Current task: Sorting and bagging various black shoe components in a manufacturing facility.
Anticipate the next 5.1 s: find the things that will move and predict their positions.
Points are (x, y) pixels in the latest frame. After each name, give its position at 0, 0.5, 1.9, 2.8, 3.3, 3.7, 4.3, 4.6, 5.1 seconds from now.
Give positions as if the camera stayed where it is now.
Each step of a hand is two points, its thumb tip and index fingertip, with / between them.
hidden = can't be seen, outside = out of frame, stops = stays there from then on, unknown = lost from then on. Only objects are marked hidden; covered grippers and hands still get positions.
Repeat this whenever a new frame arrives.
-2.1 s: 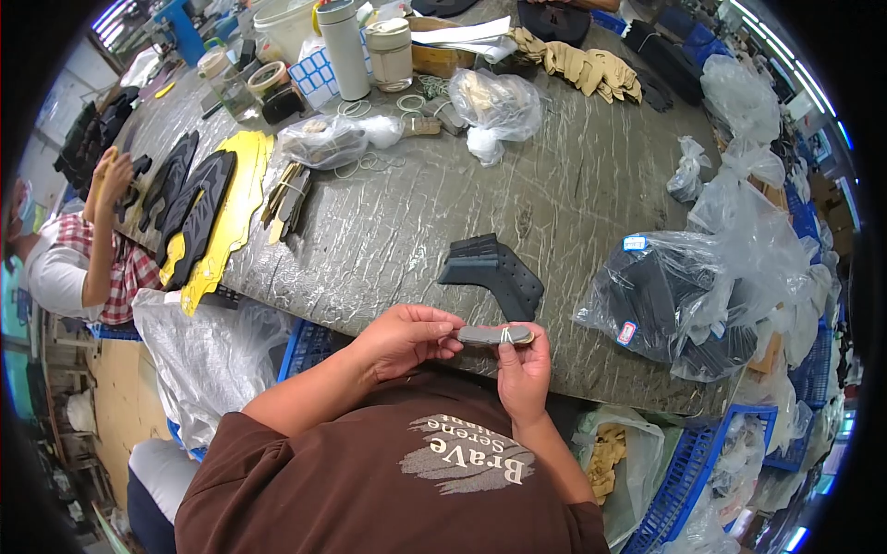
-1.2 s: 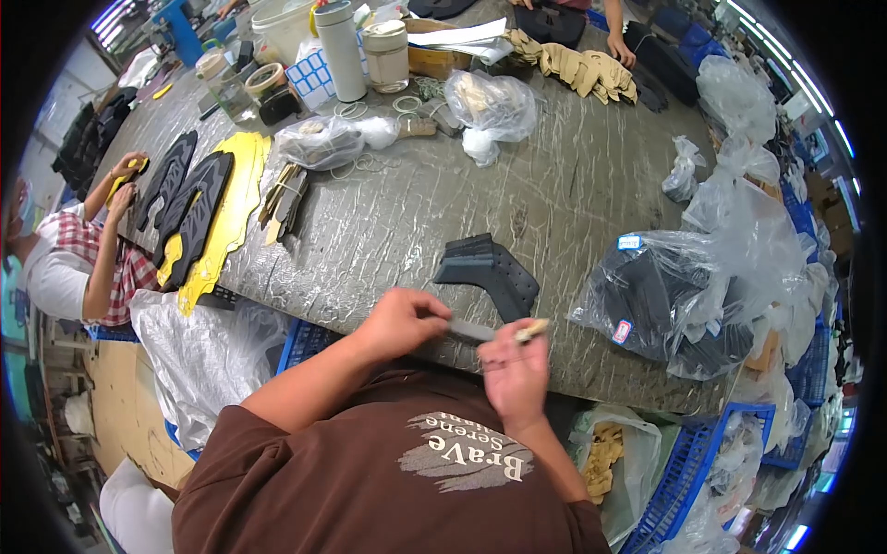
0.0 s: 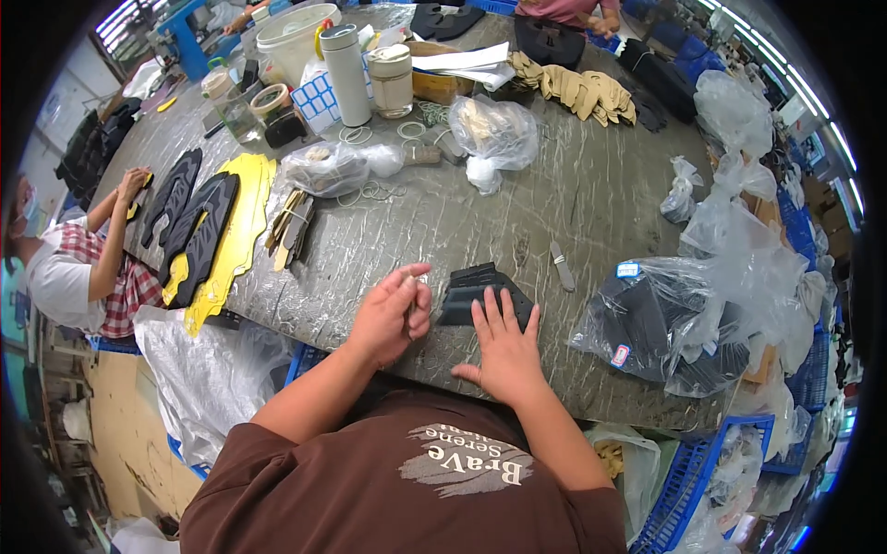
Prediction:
black angled shoe piece: (485, 288) (485, 288) (485, 288) (485, 288) (485, 288) (482, 281) (470, 233) (458, 239) (467, 271)
black angled shoe piece: hidden hidden hidden hidden hidden hidden (460, 265) (439, 264) hidden
black angled shoe piece: (468, 299) (484, 324) (484, 324) (480, 338) (452, 323) stops
gray adhesive strip: (465, 336) (475, 354) (489, 341) (450, 330) (413, 281) (436, 284) (402, 259) (399, 257) (449, 269)
left hand: (409, 279)/(429, 271) (462, 369)/(493, 338) (458, 346)/(461, 338) (415, 332)/(413, 333) (383, 288)/(383, 286) (403, 285)/(401, 286) (375, 268)/(373, 269) (370, 269)/(369, 268) (420, 274)/(418, 273)
right hand: (457, 364)/(479, 304) (481, 361)/(479, 359) (543, 357)/(552, 356) (507, 373)/(508, 364) (478, 365)/(481, 334) (508, 305)/(521, 292) (498, 260)/(502, 227) (487, 257)/(485, 237) (490, 327)/(487, 301)

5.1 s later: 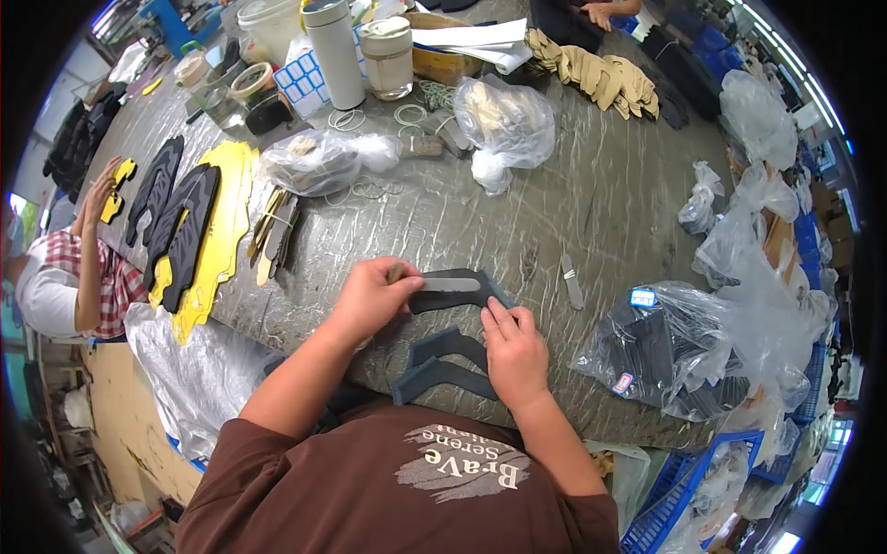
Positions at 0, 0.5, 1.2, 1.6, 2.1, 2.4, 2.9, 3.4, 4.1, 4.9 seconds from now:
black angled shoe piece: (468, 284) (469, 287) (470, 302) (470, 301) (469, 301) (470, 300) (447, 243) stops
black angled shoe piece: hidden hidden (464, 286) (464, 286) (464, 286) (464, 286) (463, 298) (482, 296) (482, 296) (470, 318)
gray adhesive strip: (449, 284) (442, 292) (456, 301) (458, 299) (458, 300) (459, 298) (418, 234) stops
gray adhesive strip: hidden hidden hidden hidden hidden hidden hidden (466, 329) (472, 352) (444, 311)
left hand: (417, 284)/(415, 282) (411, 298)/(409, 301) (423, 304)/(422, 307) (424, 305)/(423, 307) (424, 307)/(419, 304) (418, 301)/(414, 298) (418, 292)/(433, 257) (449, 331)/(474, 285) (454, 315)/(465, 306) (409, 306)/(407, 308)
right hand: (490, 341)/(489, 314) (486, 344)/(485, 321) (487, 352)/(484, 331) (489, 353)/(484, 330) (489, 352)/(482, 331) (490, 346)/(486, 326) (493, 333)/(495, 316) (464, 334)/(463, 334) (490, 340)/(490, 341) (486, 356)/(479, 336)

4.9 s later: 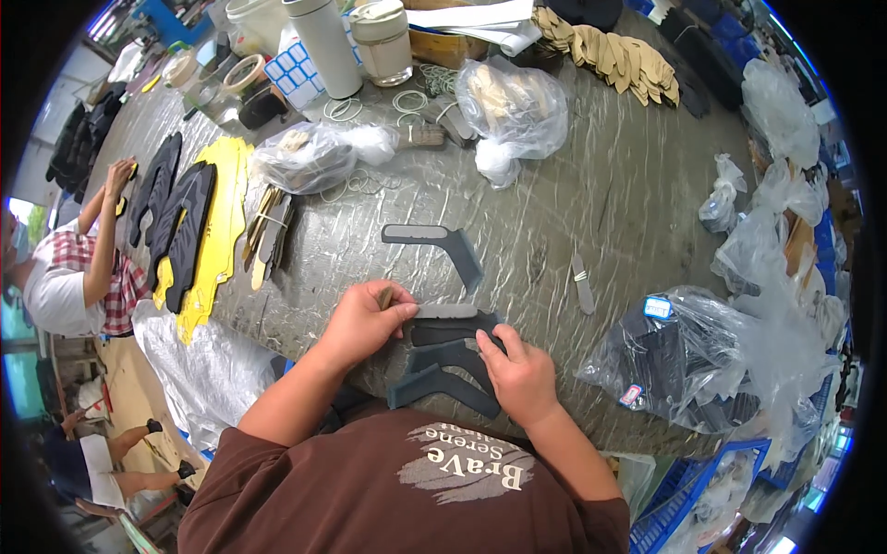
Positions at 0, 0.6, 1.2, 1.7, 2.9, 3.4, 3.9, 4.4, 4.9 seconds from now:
black angled shoe piece: (474, 319) (473, 319) (471, 318) (450, 237) stops
black angled shoe piece: (446, 335) (446, 335) (446, 335) (470, 328) hidden (473, 328) stops
gray adhesive strip: (446, 312) (453, 316) (453, 316) (417, 230) stops
gray adhesive strip: hidden hidden hidden hidden (470, 349) (444, 306) (448, 326) stops
gray adhesive strip: hidden hidden hidden hidden hidden (371, 307) (391, 322) (401, 318) (410, 313)
left hand: (411, 306)/(408, 308) (424, 311)/(419, 312) (422, 313)/(418, 309) (389, 246)/(380, 233) (469, 329)/(481, 320) (415, 324)/(409, 315) (419, 331)/(415, 332) (417, 330)/(413, 331) (414, 323)/(410, 318)
right hand: (490, 358)/(484, 338) (489, 358)/(482, 339) (489, 357)/(483, 340) (492, 353)/(498, 329) (485, 351)/(483, 350) (584, 320)/(587, 323) (490, 355)/(481, 342) (486, 354)/(482, 345) (485, 347)/(485, 334)

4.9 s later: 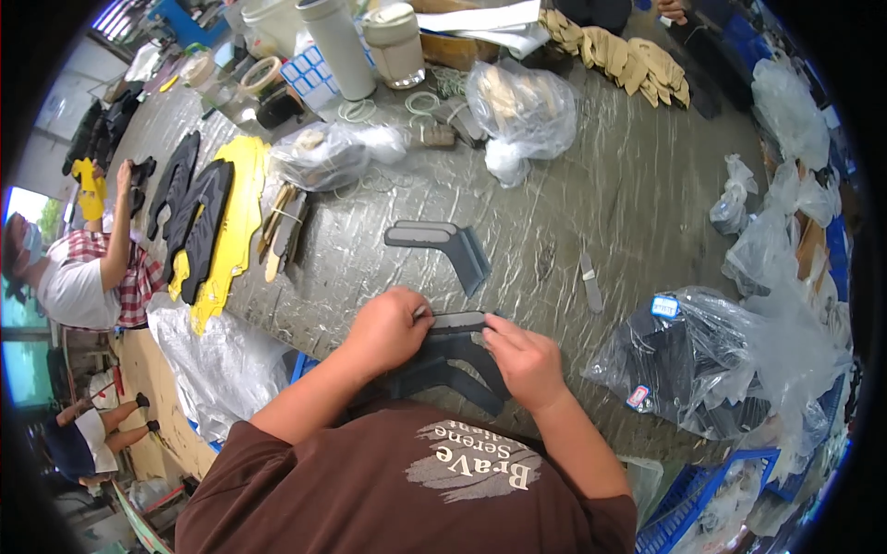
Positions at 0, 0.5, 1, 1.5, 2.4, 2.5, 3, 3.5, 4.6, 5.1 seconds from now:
bundle of gray adhesive strips: (592, 283) (592, 283) (592, 283) (592, 283) (538, 350) (543, 356) (570, 345) (508, 368) (488, 371) (468, 358)
black angled shoe piece: (474, 325) (522, 315) stops
black angled shoe piece: (457, 349) (457, 349) (457, 349) (476, 357) (476, 348) stops
black angled shoe piece: (446, 377) (446, 377) (446, 377) (476, 378) (496, 397) stops
gray adhesive strip: (457, 320) (496, 303) stops
gray adhesive strip: (419, 312) (377, 257) (338, 206) stops
small pale rubber band: (589, 276) (589, 276) (589, 276) (589, 276) (541, 333) (529, 316) (484, 252) (440, 196) stops
left hand: (423, 322)/(419, 317) (383, 199)/(372, 178) (407, 273)/(405, 260) (436, 368)/(455, 332) (525, 340)/(526, 332) (529, 351)/(533, 338) (530, 267)/(545, 213) (480, 381)/(512, 350) (465, 377)/(498, 342) (473, 363)/(490, 358)
right hand: (493, 348)/(492, 334) (548, 325)/(546, 307) (655, 423)/(638, 422) (656, 452)/(661, 450) (526, 362)/(520, 349) (533, 371)/(527, 358) (549, 374)/(542, 359) (492, 376)/(494, 359) (487, 375)/(482, 375) (493, 376)/(490, 376)

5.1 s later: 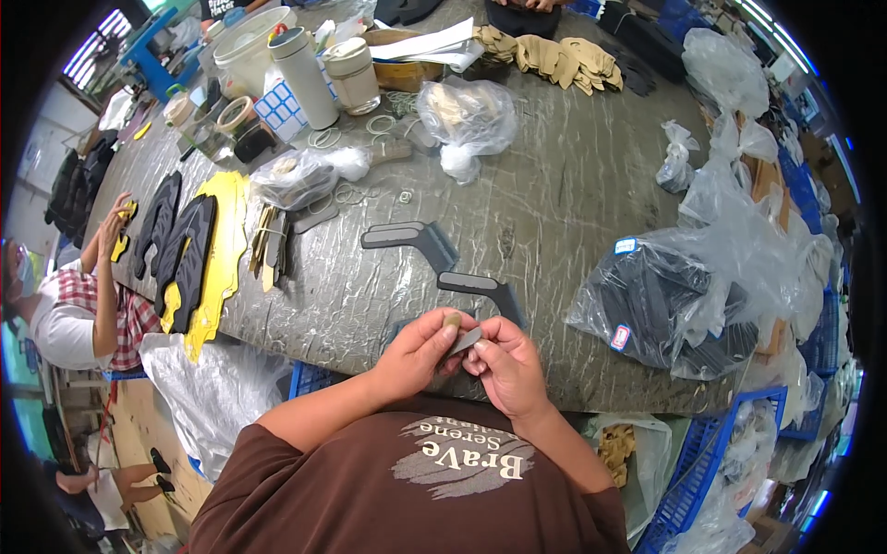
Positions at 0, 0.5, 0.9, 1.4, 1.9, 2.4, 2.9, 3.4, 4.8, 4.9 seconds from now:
bundle of gray adhesive strips: (450, 330) (400, 334) (370, 325) (370, 311) (395, 316) (413, 316) (381, 309) (348, 302) (354, 312) (365, 318)
black angled shoe piece: (456, 323) (456, 323) (453, 325) (448, 323) (445, 308) (445, 308) (445, 308) (432, 310) (446, 294) (446, 294)
black angled shoe piece: (485, 366) (485, 366) (463, 353) (440, 339) (464, 333) (468, 339) (465, 334) (436, 327) (444, 333) (447, 331)
gray adhesive strip: (467, 341) (447, 332) (419, 326) (412, 317) (445, 319) (456, 324) (452, 314) (400, 290) (397, 308) (406, 316)
left hand: (456, 334)/(472, 329) (413, 343)/(418, 332) (393, 334)/(390, 336) (394, 320)/(393, 321) (415, 327)/(412, 330) (429, 328)/(424, 332) (420, 319)/(417, 324) (366, 305)/(373, 304) (376, 317)/(375, 318) (385, 324)/(384, 325)
right hand: (477, 344)/(474, 344) (498, 329)/(501, 329) (462, 363)/(455, 351) (477, 355)/(475, 341) (485, 362)/(484, 343) (484, 361)/(483, 341) (483, 362)/(484, 338) (466, 344)/(464, 323) (487, 354)/(486, 328) (487, 354)/(489, 330)

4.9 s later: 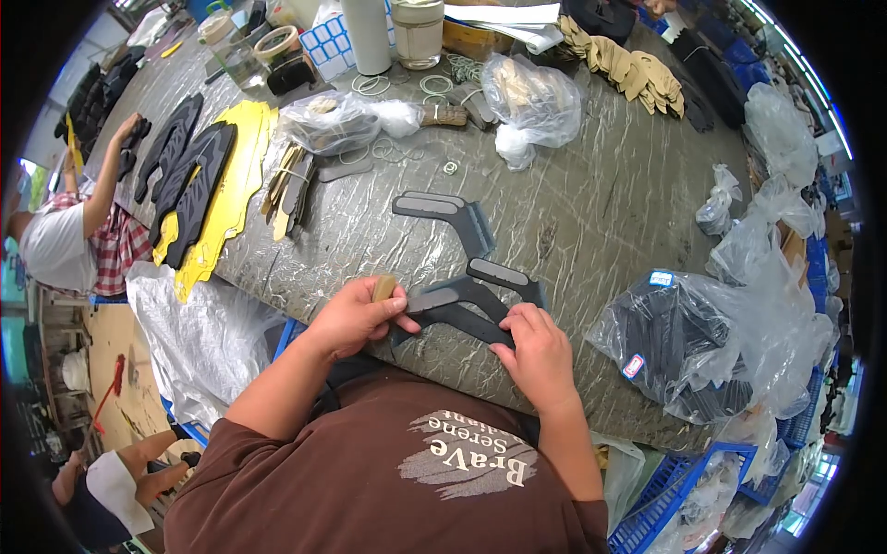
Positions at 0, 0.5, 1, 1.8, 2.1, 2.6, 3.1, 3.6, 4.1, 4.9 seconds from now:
bundle of gray adhesive strips: (383, 291) (398, 260) (412, 288) hidden hidden hidden (336, 200) (350, 242) (367, 258) (395, 291)
black angled shoe piece: (464, 320) (526, 329) (471, 327) (469, 331) (477, 334) (474, 333) (475, 332) (475, 329) (481, 324) (459, 308)
black angled shoe piece: (428, 314) (455, 301) (449, 303) (449, 303) (449, 303) (449, 303) (449, 303) (449, 303) (449, 303) hidden
gray adhesive strip: (346, 169) (346, 169) (346, 169) (346, 169) (346, 169) (353, 189) (361, 211) (373, 257) (392, 273) (422, 313)
gray adhesive strip: (431, 299) (448, 267) (458, 316) (366, 257) stops
left hand: (401, 300)/(399, 300) (415, 262)/(420, 274) (434, 310)/(431, 308) (353, 257)/(345, 253) (341, 218)/(345, 215) (338, 176)/(333, 171) (362, 212)/(352, 210) (377, 262)/(366, 254) (395, 275)/(385, 266) (425, 313)/(413, 302)
right hand: (499, 351)/(507, 328) (532, 334)/(541, 330) (501, 341)/(511, 317) (484, 341)/(492, 325) (509, 348)/(514, 340) (511, 359)/(515, 353) (512, 358)/(522, 346) (502, 358)/(518, 343) (500, 363)/(523, 353) (477, 350)/(485, 335)

